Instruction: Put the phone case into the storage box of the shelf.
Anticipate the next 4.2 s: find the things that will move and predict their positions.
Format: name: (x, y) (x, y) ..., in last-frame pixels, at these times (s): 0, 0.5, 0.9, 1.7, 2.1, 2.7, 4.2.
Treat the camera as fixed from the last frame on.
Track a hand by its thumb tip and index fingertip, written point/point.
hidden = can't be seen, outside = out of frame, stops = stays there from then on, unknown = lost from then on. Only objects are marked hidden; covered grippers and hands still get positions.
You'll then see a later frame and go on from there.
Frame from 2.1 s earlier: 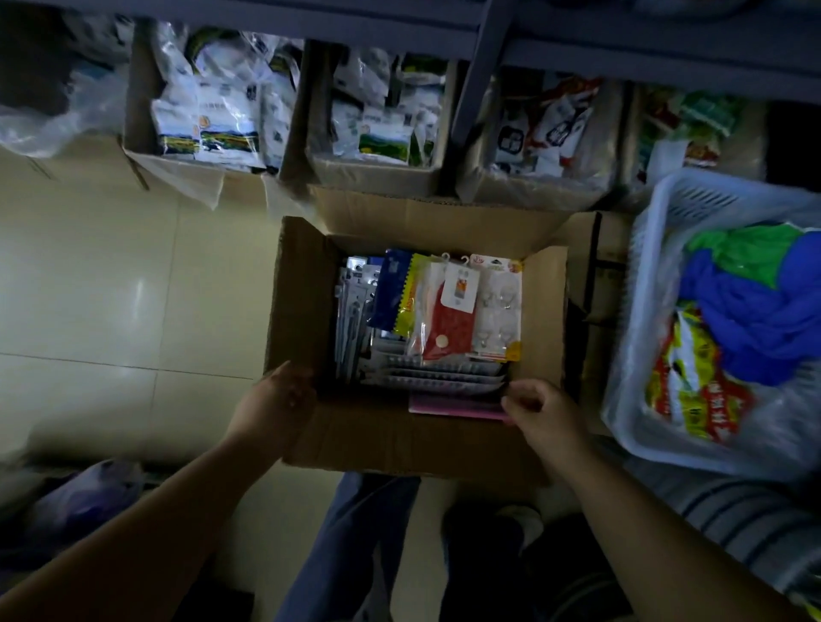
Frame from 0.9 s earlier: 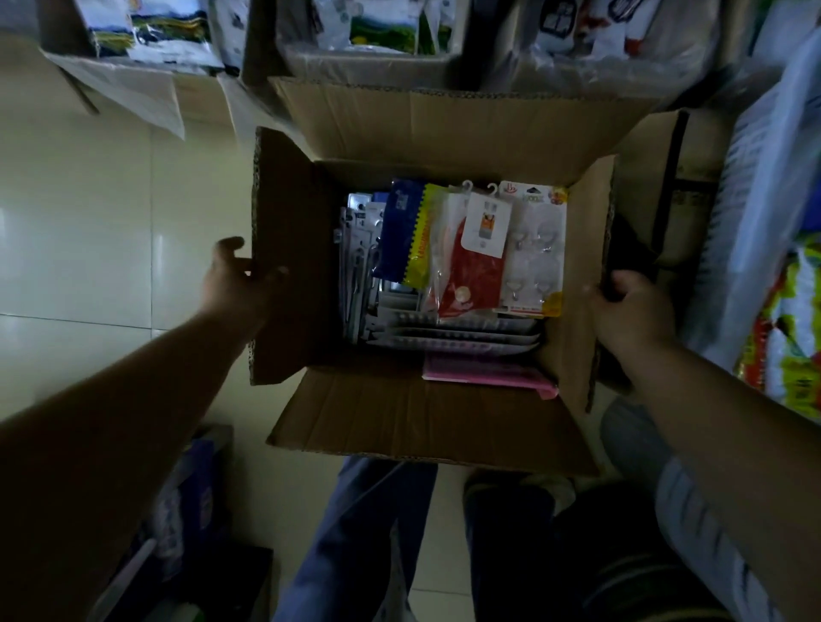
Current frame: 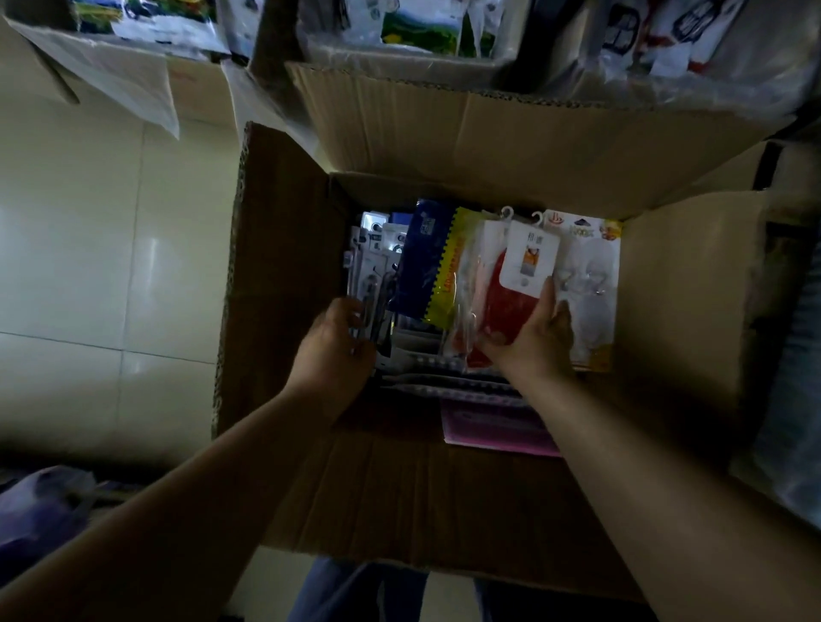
pink packaged phone case: (498, 430) (498, 430) (498, 430) (498, 430) (500, 431) (468, 431) hidden
red socks in clear packet: (512, 292) (511, 294) (419, 322) (493, 323) (494, 315) (492, 317) hidden
left hand: (368, 342)/(368, 304) (515, 329)/(486, 324) (431, 357)/(410, 346) (481, 350)/(463, 324) (474, 336)/(431, 314) (430, 415)/(437, 402) unknown
right hand: (473, 332)/(550, 276) (528, 325)/(534, 296) (521, 364)/(520, 340) (583, 386)/(570, 369) (541, 454)/(520, 421) (516, 450)/(502, 442) unknown

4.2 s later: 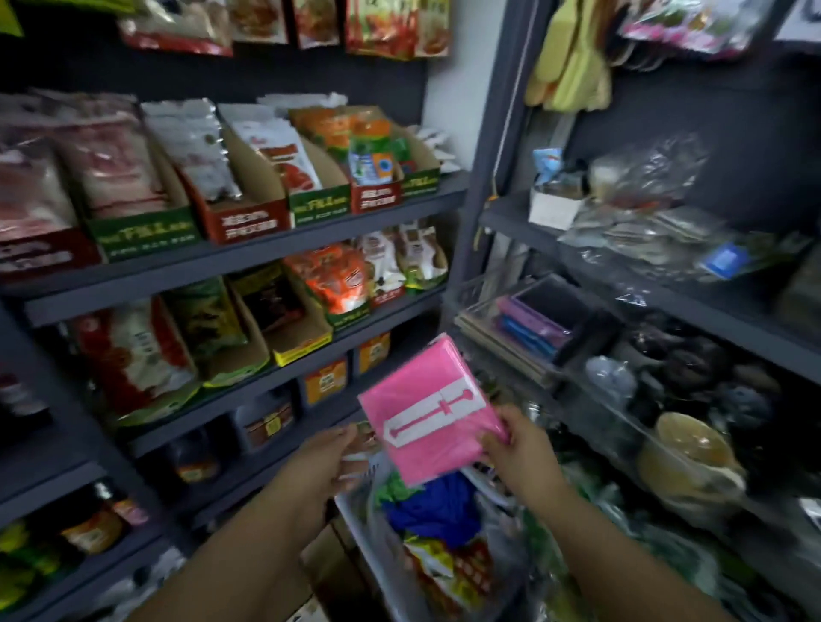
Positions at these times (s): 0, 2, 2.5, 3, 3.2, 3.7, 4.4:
pink packaged phone case: (431, 410) (537, 320) (536, 314) (536, 311) (537, 310) (529, 308) (534, 315)
left hand: (355, 428)/(367, 439) (467, 333)/(472, 329) (465, 342)/(467, 338) (452, 349)/(455, 346) (447, 356)/(450, 352) (441, 364)/(442, 360) (441, 371)/(445, 367)
right hand: (478, 439)/(476, 430) (557, 337)/(551, 335) (560, 344)/(571, 318) (556, 337)/(577, 336) (555, 332)/(576, 324) (537, 339)/(531, 322) (553, 327)/(558, 325)

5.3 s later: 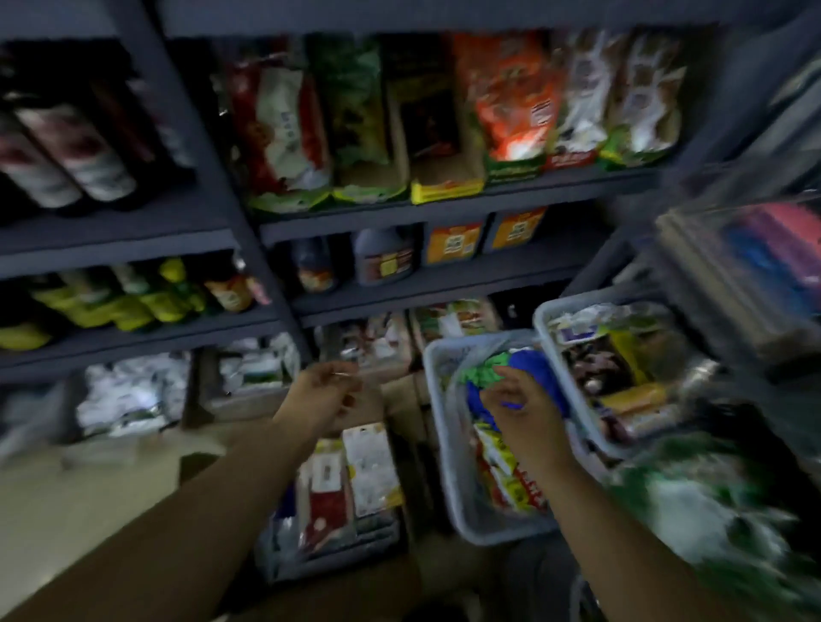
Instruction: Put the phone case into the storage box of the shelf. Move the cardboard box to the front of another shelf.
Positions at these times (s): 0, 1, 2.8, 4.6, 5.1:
open cardboard box: (331, 513) (288, 514) outside hidden hidden
left hand: (355, 377)/(363, 376) (194, 550)/(177, 551) outside unknown
right hand: (481, 396)/(487, 376) (378, 492)/(401, 483) (534, 489)/(543, 500) unknown

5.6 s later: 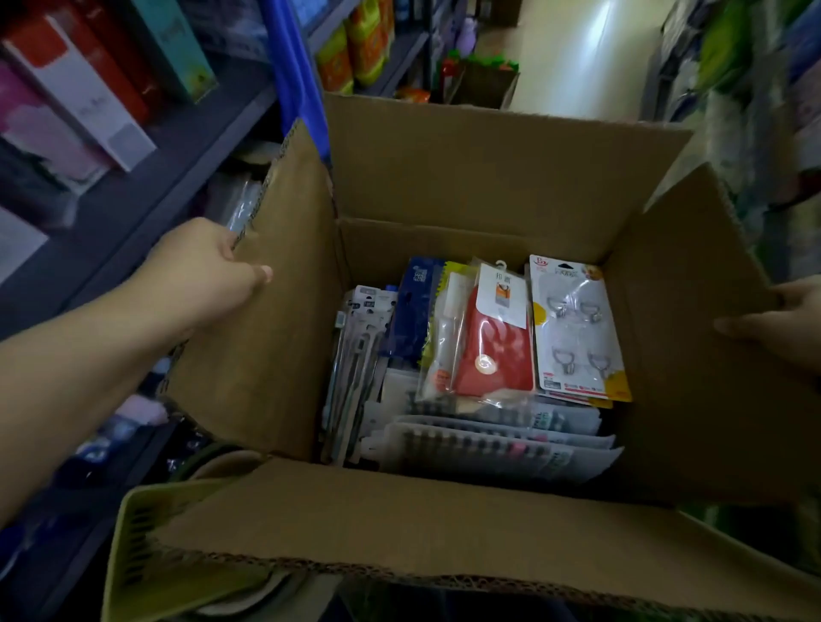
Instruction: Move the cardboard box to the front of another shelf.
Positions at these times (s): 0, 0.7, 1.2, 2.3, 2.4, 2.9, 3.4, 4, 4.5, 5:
open cardboard box: hidden (530, 192) (497, 147) (480, 69) (476, 77) (458, 128) (446, 163) (444, 161) (458, 131) (454, 130)

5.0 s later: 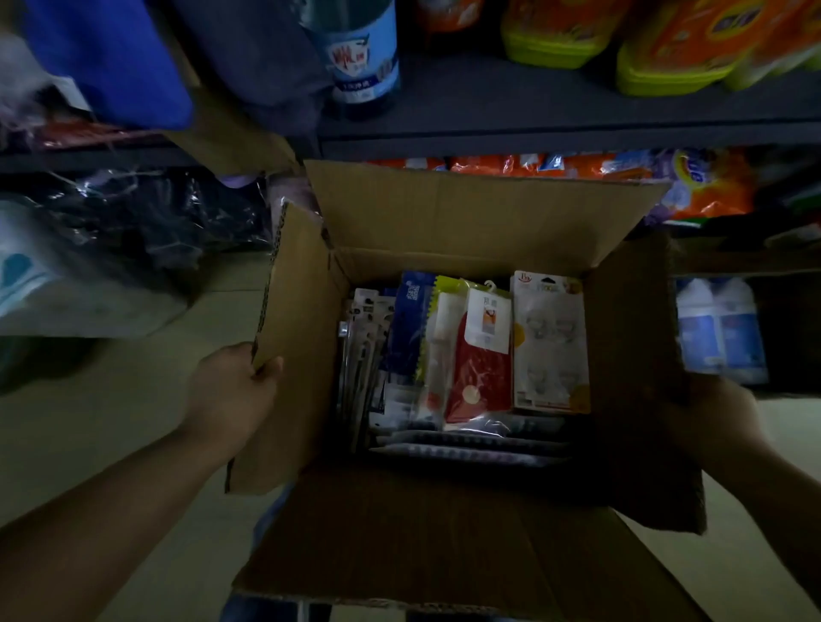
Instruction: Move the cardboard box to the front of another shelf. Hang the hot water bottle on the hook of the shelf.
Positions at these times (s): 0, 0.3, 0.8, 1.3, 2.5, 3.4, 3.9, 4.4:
open cardboard box: (464, 378) (476, 340) (462, 338) (453, 344) (451, 340) (451, 340) hidden hidden
red socks in clear packet: (481, 359) (481, 359) (481, 359) (481, 359) (453, 345) (296, 270) hidden hidden
left hand: (276, 352)/(262, 378) (325, 331)/(315, 350) (339, 347)/(335, 365) (349, 342)/(325, 317) (456, 359)/(449, 344) (269, 398)/(288, 239) unknown
right hand: (648, 396)/(660, 406) (622, 356)/(629, 369) (577, 350)/(582, 357) (553, 347)/(576, 314) (466, 352)/(463, 336) (121, 291)/(303, 211) unknown

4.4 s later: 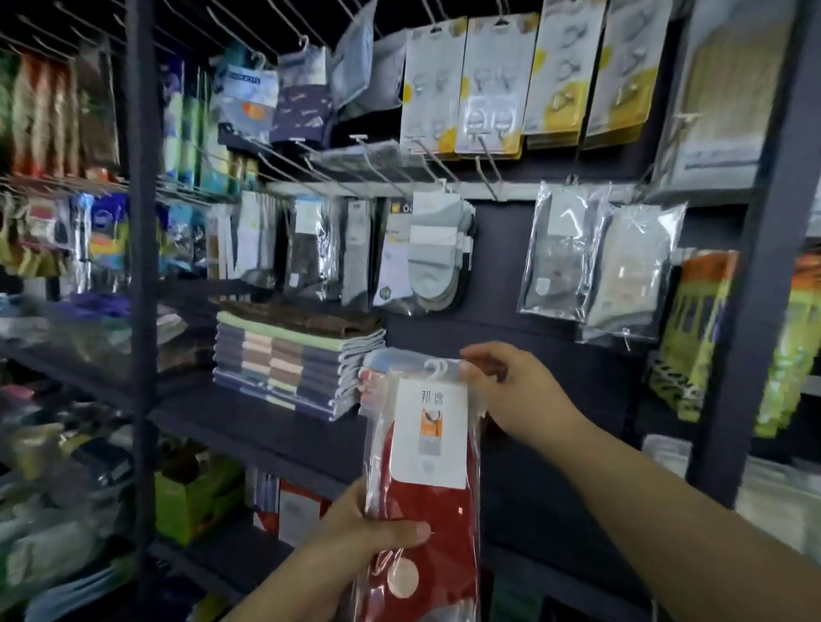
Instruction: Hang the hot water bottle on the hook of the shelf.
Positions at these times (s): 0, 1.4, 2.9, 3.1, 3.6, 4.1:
red socks in clear packet: (425, 500) (413, 305) (420, 193) stops
pink socks in clear packet: hidden (455, 395) (399, 304) (415, 310) (423, 313) (441, 314)
cream socks in clear packet: hidden hidden (365, 293) (373, 288) (389, 261) (398, 311)
left hand: (435, 555)/(422, 489) (423, 334)/(426, 325) (374, 292)/(376, 282) (388, 296)/(387, 285) (396, 279)/(403, 282) (387, 283)/(396, 292)
right hand: (458, 361)/(456, 352) (468, 248)/(465, 258) (456, 219)/(462, 203) (417, 230)/(429, 214) (439, 222)/(439, 230) (458, 227)/(457, 230)

